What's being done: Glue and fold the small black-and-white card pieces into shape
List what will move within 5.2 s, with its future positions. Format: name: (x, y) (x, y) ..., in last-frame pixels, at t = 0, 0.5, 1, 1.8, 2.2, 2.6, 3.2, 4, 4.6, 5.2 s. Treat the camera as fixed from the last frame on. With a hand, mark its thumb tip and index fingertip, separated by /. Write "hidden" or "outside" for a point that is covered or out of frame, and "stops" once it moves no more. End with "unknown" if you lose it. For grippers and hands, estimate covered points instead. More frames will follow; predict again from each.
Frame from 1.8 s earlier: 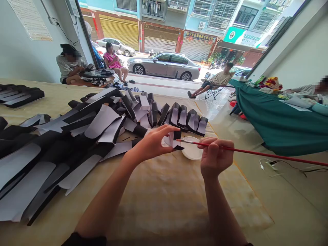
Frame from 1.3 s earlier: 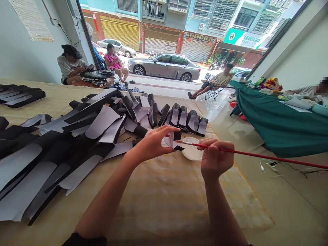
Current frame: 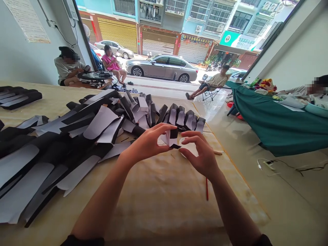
folded black-and-white card piece: (171, 137) (171, 138) (174, 140) (177, 143) (177, 143) (178, 142) (181, 141) (183, 136) (186, 135) (190, 133)
left hand: (170, 146)/(178, 129) (171, 147)/(179, 128) (172, 140)/(178, 128) (179, 151)/(180, 134) (180, 152)/(181, 135) (181, 151)/(182, 136) (182, 150)/(183, 136) (185, 149)/(185, 127) (186, 148)/(187, 123) (179, 139)/(182, 135)
right hand: (180, 149)/(182, 145) (179, 140)/(181, 144) (182, 135)/(184, 140) (181, 139)/(183, 143) (181, 140)/(184, 145) (182, 140)/(186, 137) (186, 143)/(184, 131) (187, 142)/(193, 136) (189, 137)/(196, 129) (191, 139)/(202, 132)

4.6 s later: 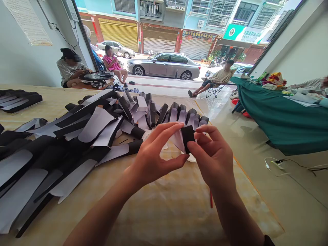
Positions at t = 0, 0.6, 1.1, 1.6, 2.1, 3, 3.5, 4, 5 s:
folded black-and-white card piece: (185, 139) (189, 137) (194, 129) (194, 128) (191, 129) (185, 146) (187, 149) (185, 146) (183, 145)
left hand: (185, 154)/(186, 126) (178, 145)/(181, 140) (176, 146)/(179, 143) (175, 145)/(177, 146) (172, 146)/(174, 151) (191, 163)/(189, 129) (195, 165)/(194, 135) (191, 166)/(189, 131) (189, 165)/(185, 131)
right hand: (189, 142)/(196, 133) (191, 145)/(204, 136) (185, 150)/(196, 142) (183, 152)/(190, 145) (183, 152)/(188, 146) (189, 152)/(202, 146) (190, 151)/(207, 146) (194, 150)/(203, 132) (184, 154)/(192, 165)

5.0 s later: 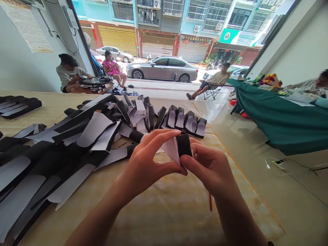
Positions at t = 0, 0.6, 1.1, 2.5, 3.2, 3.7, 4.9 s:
folded black-and-white card piece: (178, 148) (176, 150) (179, 160) (181, 145) (183, 145) (183, 146) (151, 122)
left hand: (185, 168)/(180, 135) (186, 165)/(179, 138) (187, 162)/(181, 159) (186, 159)/(182, 132) (183, 160)/(188, 135) (182, 160)/(186, 135) (158, 136)/(148, 111)
right hand: (180, 157)/(188, 169) (180, 161)/(178, 163) (185, 150)/(177, 139) (186, 148)/(197, 141) (183, 150)/(196, 139) (184, 152)/(196, 144) (193, 134)/(194, 142)

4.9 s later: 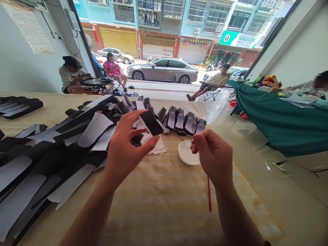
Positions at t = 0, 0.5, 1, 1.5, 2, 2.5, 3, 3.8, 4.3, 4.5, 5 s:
folded black-and-white card piece: (151, 123) (122, 118) (139, 138) (160, 154) (165, 158) (166, 158) (166, 158) (161, 141) (171, 147) stops
crumpled white tissue: (156, 145) (151, 144) (168, 151) (183, 170) (188, 180) (191, 183) (193, 185) (160, 160) stops
left hand: (158, 137)/(148, 112) (127, 131)/(111, 103) (140, 154)/(133, 117) (161, 169)/(166, 134) (161, 169)/(177, 140) (159, 167)/(177, 142) (160, 167)/(175, 143) (161, 158)/(158, 125) (167, 160)/(172, 133) (168, 161)/(173, 135) (168, 158)/(173, 135)
right hand: (192, 135)/(193, 143) (155, 155)/(151, 153) (175, 134)/(173, 141) (188, 152)/(188, 146) (181, 156)/(185, 159) (181, 157)/(185, 159) (181, 157)/(185, 160) (176, 137)/(176, 135) (170, 152)/(172, 159) (171, 152)/(174, 160) (168, 150)/(172, 157)

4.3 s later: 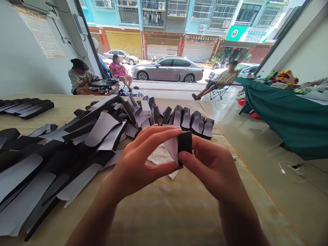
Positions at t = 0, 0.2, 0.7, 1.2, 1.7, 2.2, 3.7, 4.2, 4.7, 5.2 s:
folded black-and-white card piece: (180, 147) (180, 147) (179, 146) (179, 144) (176, 148) (175, 136) (180, 139) (185, 144) (181, 141) (165, 134)
left hand: (176, 161)/(182, 132) (176, 162)/(183, 134) (177, 158)/(184, 134) (176, 158)/(184, 138) (183, 165)/(175, 130) (182, 140)/(178, 147) (180, 154)/(174, 124) (179, 156)/(186, 131) (174, 151)/(185, 132) (168, 146)/(167, 120)
right hand: (179, 153)/(181, 160) (180, 152)/(183, 161) (177, 150)/(181, 157) (174, 151)/(177, 152) (181, 157)/(184, 158) (185, 139)/(183, 138) (186, 151)/(186, 152) (185, 147)/(190, 156) (182, 135)/(181, 146) (168, 144)/(168, 144)

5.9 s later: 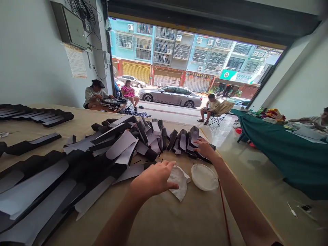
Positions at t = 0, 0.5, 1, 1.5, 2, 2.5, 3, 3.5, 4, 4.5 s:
black-and-white card piece with open flaps: (126, 154) (126, 154) (132, 153) (198, 170) (199, 161) (208, 157) (197, 150) (189, 151) stops
left hand: (178, 188)/(177, 165) (194, 198)/(206, 193) (202, 201)/(201, 193) (182, 157)/(184, 150) (198, 162)/(196, 163) (198, 159)/(199, 166) (201, 164)/(196, 165) (197, 161)/(192, 167) (196, 157)/(196, 159) (198, 160)/(199, 158)
right hand: (193, 145)/(194, 141) (167, 170)/(160, 170) (138, 160)/(132, 153) (206, 148)/(210, 146) (227, 141)/(204, 146) (212, 152)/(210, 148) (198, 157)/(208, 140) (200, 153)/(198, 150) (203, 154)/(196, 152) (199, 154)/(196, 152)

